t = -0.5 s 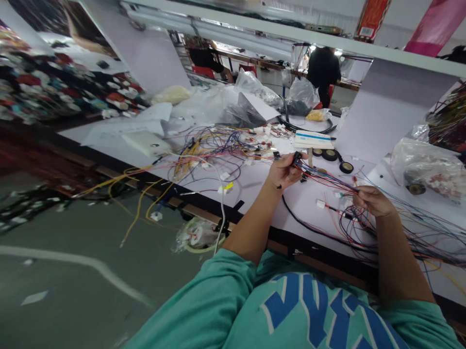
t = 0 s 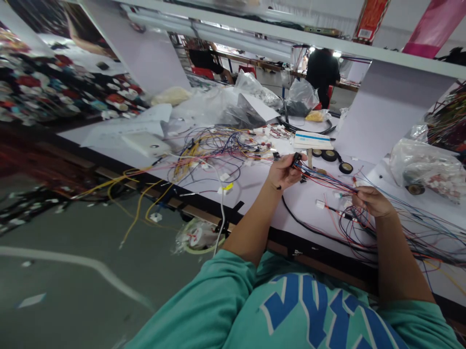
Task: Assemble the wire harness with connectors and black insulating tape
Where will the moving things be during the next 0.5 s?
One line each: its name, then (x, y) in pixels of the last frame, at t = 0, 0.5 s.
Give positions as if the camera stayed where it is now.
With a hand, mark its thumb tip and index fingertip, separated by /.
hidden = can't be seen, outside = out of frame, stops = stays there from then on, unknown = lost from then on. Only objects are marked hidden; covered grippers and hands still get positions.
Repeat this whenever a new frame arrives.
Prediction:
multicolored wire harness with black connector: (346, 188) (336, 185)
left hand: (290, 153)/(303, 158) (268, 144)/(286, 143)
right hand: (358, 194)/(361, 204) (341, 194)/(343, 201)

